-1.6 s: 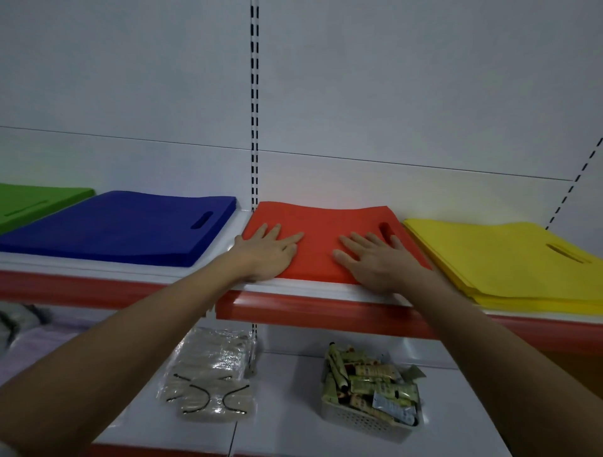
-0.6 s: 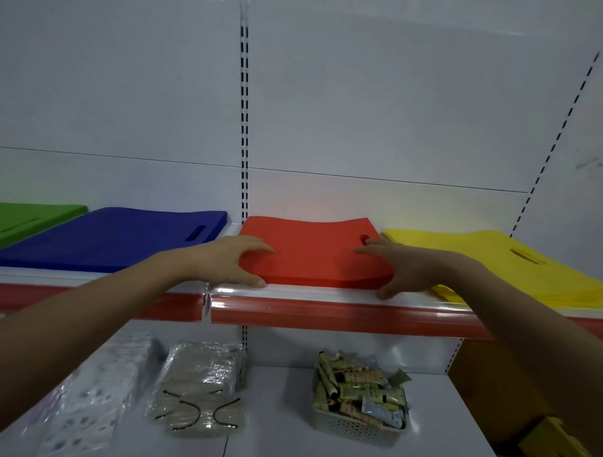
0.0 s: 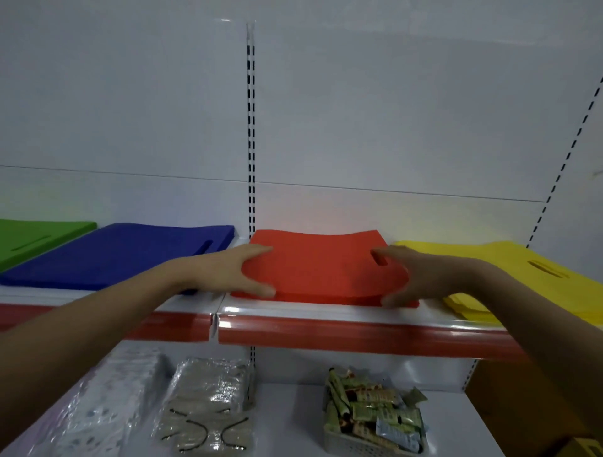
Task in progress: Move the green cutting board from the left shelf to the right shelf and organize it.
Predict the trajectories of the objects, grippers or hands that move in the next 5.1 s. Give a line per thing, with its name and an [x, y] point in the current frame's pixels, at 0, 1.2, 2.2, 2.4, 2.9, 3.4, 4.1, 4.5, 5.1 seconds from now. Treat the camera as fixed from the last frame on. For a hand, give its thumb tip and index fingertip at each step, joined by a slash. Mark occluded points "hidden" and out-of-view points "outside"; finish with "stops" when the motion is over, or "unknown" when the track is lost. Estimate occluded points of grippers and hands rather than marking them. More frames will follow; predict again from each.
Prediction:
stack of yellow bags with cut-out handles: [509, 273] [509, 273] [509, 273] [509, 273] [495, 279] [485, 279] [492, 281] [477, 278] [472, 277]
left hand: [276, 288]/[275, 247] [274, 233]/[269, 241] [400, 284]/[386, 277] [464, 314]/[461, 301] [503, 320]/[492, 294] [485, 306]/[484, 280] [501, 312]/[503, 284] [487, 265]/[438, 253] [475, 267]/[430, 257]
right hand: [380, 304]/[374, 247] [370, 240]/[374, 247] [461, 273]/[455, 274] [542, 304]/[532, 298] [572, 313]/[552, 280] [550, 317]/[513, 275] [569, 316]/[527, 278] [581, 255]/[578, 244] [574, 264]/[556, 268]

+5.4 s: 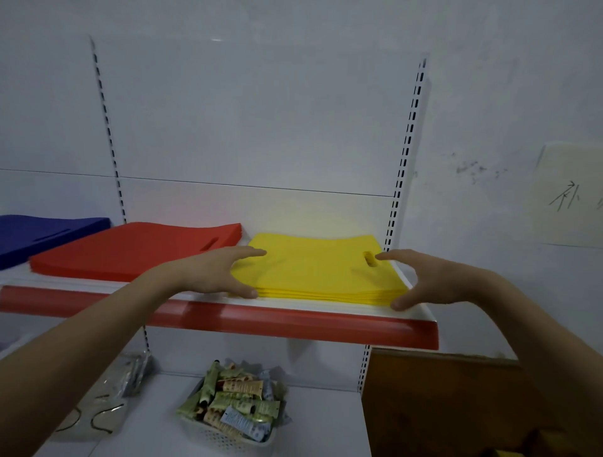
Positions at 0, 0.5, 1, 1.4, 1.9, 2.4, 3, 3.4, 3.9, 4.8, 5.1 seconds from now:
stack of yellow bags with cut-out handles: [317, 268] [315, 265] [315, 265] [315, 264] [316, 265] [317, 265] [316, 268] [307, 263] [302, 264] [316, 265] [315, 265]
left hand: [259, 294]/[269, 248] [254, 286]/[274, 257] [260, 292]/[276, 261] [271, 292]/[286, 263] [266, 242]/[253, 248] [268, 232]/[264, 239] [270, 225]/[261, 238] [276, 269]/[291, 241] [243, 287]/[263, 257] [268, 248]/[248, 256] [272, 250]/[250, 246]
right hand: [388, 305]/[373, 257] [392, 302]/[373, 262] [386, 304]/[371, 262] [363, 302]/[350, 262] [371, 233]/[366, 253] [378, 228]/[366, 246] [362, 230]/[360, 246] [323, 265]/[322, 246] [352, 303]/[342, 261] [369, 250]/[378, 263] [370, 244]/[386, 253]

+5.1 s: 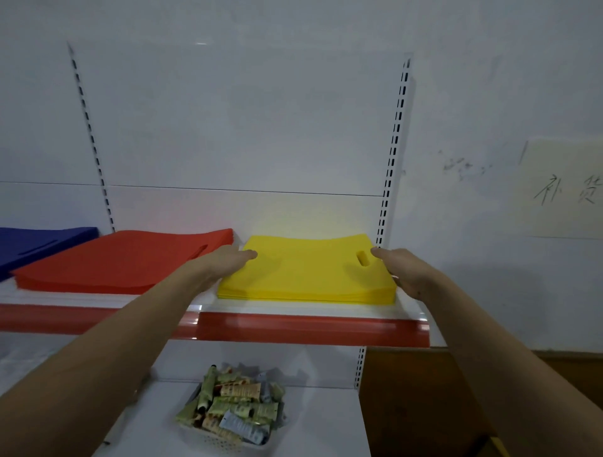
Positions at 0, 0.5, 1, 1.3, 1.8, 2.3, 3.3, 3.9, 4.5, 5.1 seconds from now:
stack of yellow bags with cut-out handles: [307, 268] [313, 277] [313, 281] [314, 278] [313, 277] [310, 281] [310, 275] stops
left hand: [263, 255]/[242, 251] [279, 246]/[275, 237] [282, 250]/[280, 237] [284, 251]/[281, 236] [288, 253]/[285, 240] [287, 253]/[285, 241] [281, 257]/[283, 245] [280, 258]/[282, 245] [280, 257]/[283, 246] [283, 267]/[278, 256]
right hand: [361, 246]/[377, 253] [290, 243]/[291, 233] [287, 248]/[285, 238] [288, 248]/[286, 239] [301, 253]/[310, 241] [318, 255]/[327, 242] [287, 251]/[293, 242] [295, 261]/[301, 248] [328, 263]/[335, 249] [328, 263]/[335, 249]

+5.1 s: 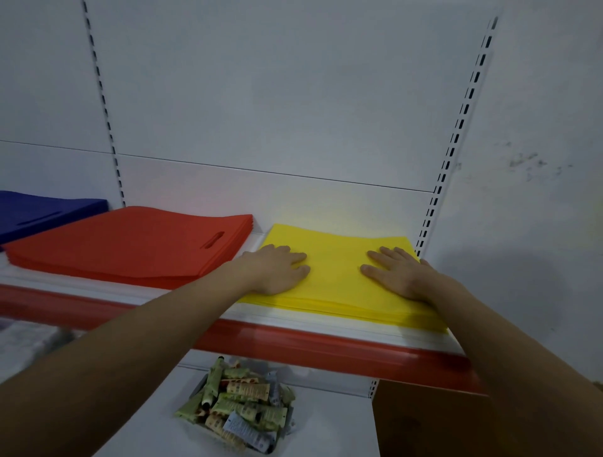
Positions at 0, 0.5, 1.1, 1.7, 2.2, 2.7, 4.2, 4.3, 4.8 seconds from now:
left hand: [309, 267]/[303, 252] [303, 271]/[303, 249] [288, 274]/[290, 251] [289, 269]/[296, 251] [309, 259]/[301, 246] [280, 305]/[300, 267] [273, 265]/[255, 264] [269, 268]/[254, 267] [273, 270]/[262, 253]
right hand: [362, 266]/[369, 250] [361, 260]/[368, 244] [291, 271]/[292, 254] [365, 277]/[371, 258] [374, 267]/[378, 248] [431, 334]/[411, 262] [411, 262]/[414, 277] [411, 262]/[417, 274] [415, 285]/[428, 269]

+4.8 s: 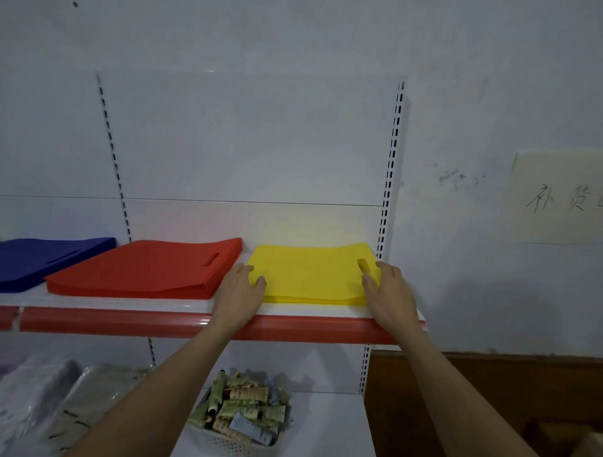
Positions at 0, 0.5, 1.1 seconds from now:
left hand: [260, 275]/[251, 264] [223, 270]/[229, 261] [169, 294]/[177, 277]
right hand: [367, 274]/[377, 263] [324, 270]/[327, 260] [202, 298]/[214, 284]

